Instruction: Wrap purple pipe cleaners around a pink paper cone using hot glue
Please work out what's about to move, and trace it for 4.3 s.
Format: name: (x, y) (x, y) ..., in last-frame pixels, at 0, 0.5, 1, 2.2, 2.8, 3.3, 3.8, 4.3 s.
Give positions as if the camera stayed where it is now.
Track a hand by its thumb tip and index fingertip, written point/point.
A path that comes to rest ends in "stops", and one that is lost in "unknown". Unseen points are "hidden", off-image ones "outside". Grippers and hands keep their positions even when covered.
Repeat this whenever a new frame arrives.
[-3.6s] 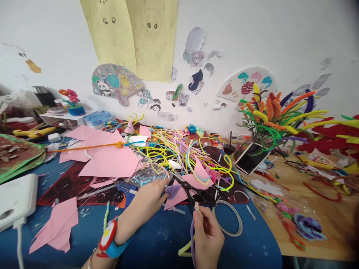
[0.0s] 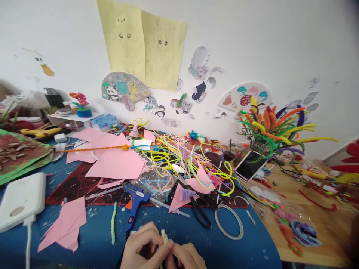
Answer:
purple and yellow pipe cleaners twisted together: (165, 241) (168, 250) (170, 232) (168, 249) (167, 241) (166, 254) (168, 256) (186, 230)
left hand: (167, 239)/(160, 255) (170, 255)/(167, 255) (168, 230)/(169, 242) (173, 243)/(167, 256) (167, 233)/(163, 244) (168, 248)/(171, 252) (166, 267)/(174, 259) (173, 246)/(177, 232)

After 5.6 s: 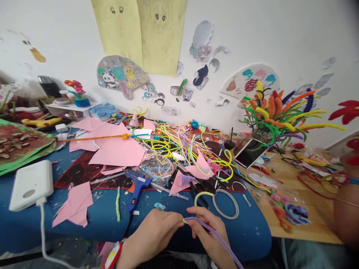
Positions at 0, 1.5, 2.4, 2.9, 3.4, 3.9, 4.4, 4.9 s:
purple and yellow pipe cleaners twisted together: (186, 220) (190, 218) (187, 227) (188, 228) (186, 228) (191, 231) (190, 222) (189, 241)
left hand: (181, 222)/(182, 229) (184, 219)/(185, 219) (183, 227)/(184, 244) (181, 228)/(187, 232) (186, 230)/(182, 241) (188, 228)/(187, 240) (184, 225)/(189, 226) (183, 238)/(181, 251)
right hand: (187, 218)/(183, 214) (189, 215)/(184, 225) (194, 226)/(186, 227) (196, 231)/(189, 233) (195, 226)/(187, 231) (195, 226)/(189, 232) (192, 222)/(188, 226) (195, 234)/(184, 234)

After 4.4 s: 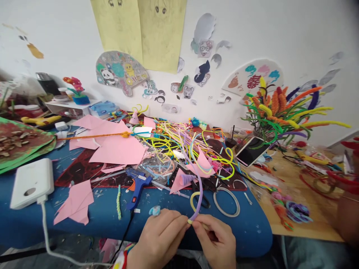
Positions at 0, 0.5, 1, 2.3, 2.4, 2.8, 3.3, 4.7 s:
purple and yellow pipe cleaners twisted together: (191, 220) (191, 240) (192, 229) (193, 218) (193, 219) (194, 217) (199, 240) (199, 218)
left hand: (185, 224)/(190, 225) (185, 237)/(183, 250) (188, 232)/(192, 236) (193, 216)/(190, 230) (192, 218)/(190, 233) (193, 220)/(192, 225) (199, 235)/(192, 258) (197, 220)/(195, 220)
right hand: (193, 221)/(189, 225) (197, 233)/(186, 233) (199, 229)/(190, 228) (193, 213)/(192, 222) (193, 215)/(190, 224) (194, 210)/(191, 223) (202, 246)/(194, 237) (199, 211)/(197, 220)

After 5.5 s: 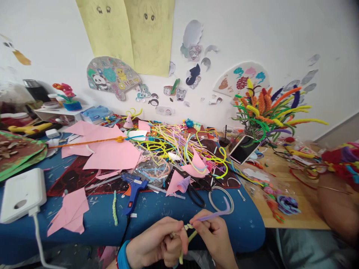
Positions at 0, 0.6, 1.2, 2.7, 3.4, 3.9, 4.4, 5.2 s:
purple and yellow pipe cleaners twisted together: (189, 226) (182, 199) (197, 162) (176, 123) (178, 122) (181, 122) (176, 123) (178, 123)
left hand: (184, 223)/(183, 254) (170, 198)/(177, 186) (195, 160)/(191, 166) (174, 124)/(176, 130) (172, 124)/(176, 128) (177, 124)/(177, 128) (177, 121)/(170, 131) (179, 124)/(175, 132)
right hand: (191, 219)/(188, 229) (183, 190)/(187, 206) (196, 163)/(193, 167) (175, 118)/(175, 125) (179, 120)/(179, 127) (181, 120)/(181, 130) (174, 120)/(178, 128) (173, 119)/(176, 125)

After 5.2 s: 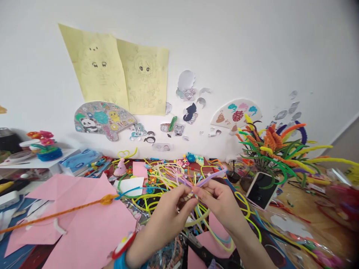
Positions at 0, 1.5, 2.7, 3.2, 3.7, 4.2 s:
purple and yellow pipe cleaners twisted together: (194, 193) (197, 204) (198, 207) (193, 193) (194, 189) (195, 192)
left hand: (196, 195)/(191, 207) (195, 202)/(187, 222) (197, 206)/(188, 223) (193, 199)/(190, 209) (190, 193)/(191, 196) (193, 193)/(191, 211)
right hand: (189, 192)/(192, 195) (194, 199)/(199, 205) (198, 209)/(197, 209) (194, 195)/(194, 198) (191, 187)/(200, 196) (193, 191)/(196, 195)

